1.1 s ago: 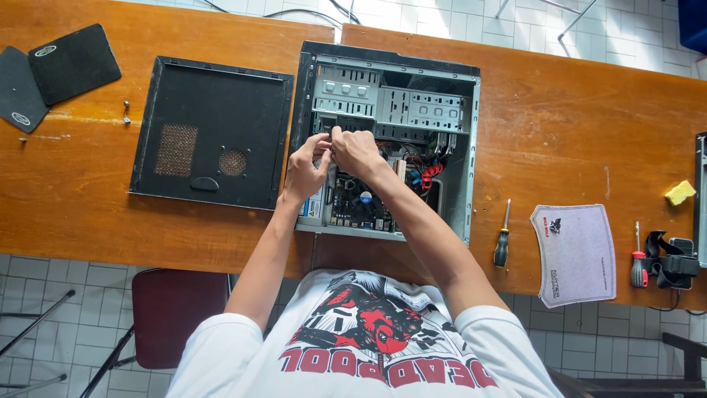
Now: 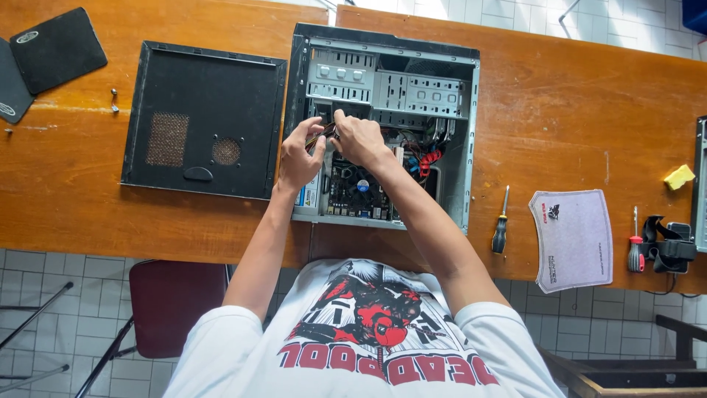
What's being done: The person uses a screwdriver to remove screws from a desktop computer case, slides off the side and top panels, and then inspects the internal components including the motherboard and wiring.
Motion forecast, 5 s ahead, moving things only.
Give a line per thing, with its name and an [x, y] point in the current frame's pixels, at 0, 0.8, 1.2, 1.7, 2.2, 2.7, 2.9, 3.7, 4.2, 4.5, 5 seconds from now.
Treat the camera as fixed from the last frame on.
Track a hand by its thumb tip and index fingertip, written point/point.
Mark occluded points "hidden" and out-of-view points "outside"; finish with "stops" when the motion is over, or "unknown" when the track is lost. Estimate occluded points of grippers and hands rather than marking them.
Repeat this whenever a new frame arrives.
small white bottle with red cap: hidden hidden [355, 144] [352, 185] [347, 186] [347, 184] [348, 184] [351, 185] [344, 193] hidden hidden
bundle of multicolored power cables: [325, 132] [325, 131] [335, 131] [337, 125] [336, 122] [336, 123] [336, 123] [336, 123] [337, 123] stops
right hand: [332, 139]/[342, 124] [334, 144]/[343, 126] [350, 153]/[360, 137] [347, 193]/[356, 178] [340, 194]/[349, 180] [341, 191]/[350, 177] [343, 191]/[351, 176] [345, 189]/[354, 179] [343, 202]/[343, 182] [338, 204]/[334, 186] [334, 199]/[333, 181]

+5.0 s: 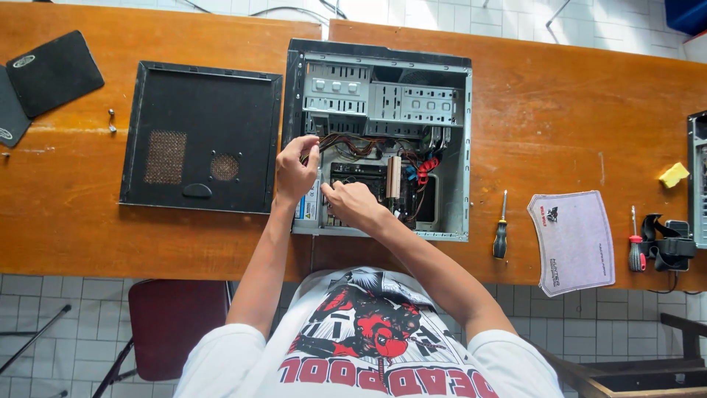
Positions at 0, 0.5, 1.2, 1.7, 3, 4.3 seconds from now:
small white bottle with red cap: hidden hidden hidden hidden [444, 202] [468, 240]
left hand: [316, 146]/[319, 137] [316, 146]/[318, 137] [315, 147]/[319, 138] [318, 147]/[322, 140] [321, 153]/[326, 146] [210, 210]/[209, 213]
right hand: [331, 212]/[330, 194] [325, 210]/[329, 192] [331, 210]/[333, 193] [329, 216]/[333, 196] [439, 208]/[448, 195] [462, 238]/[469, 227]

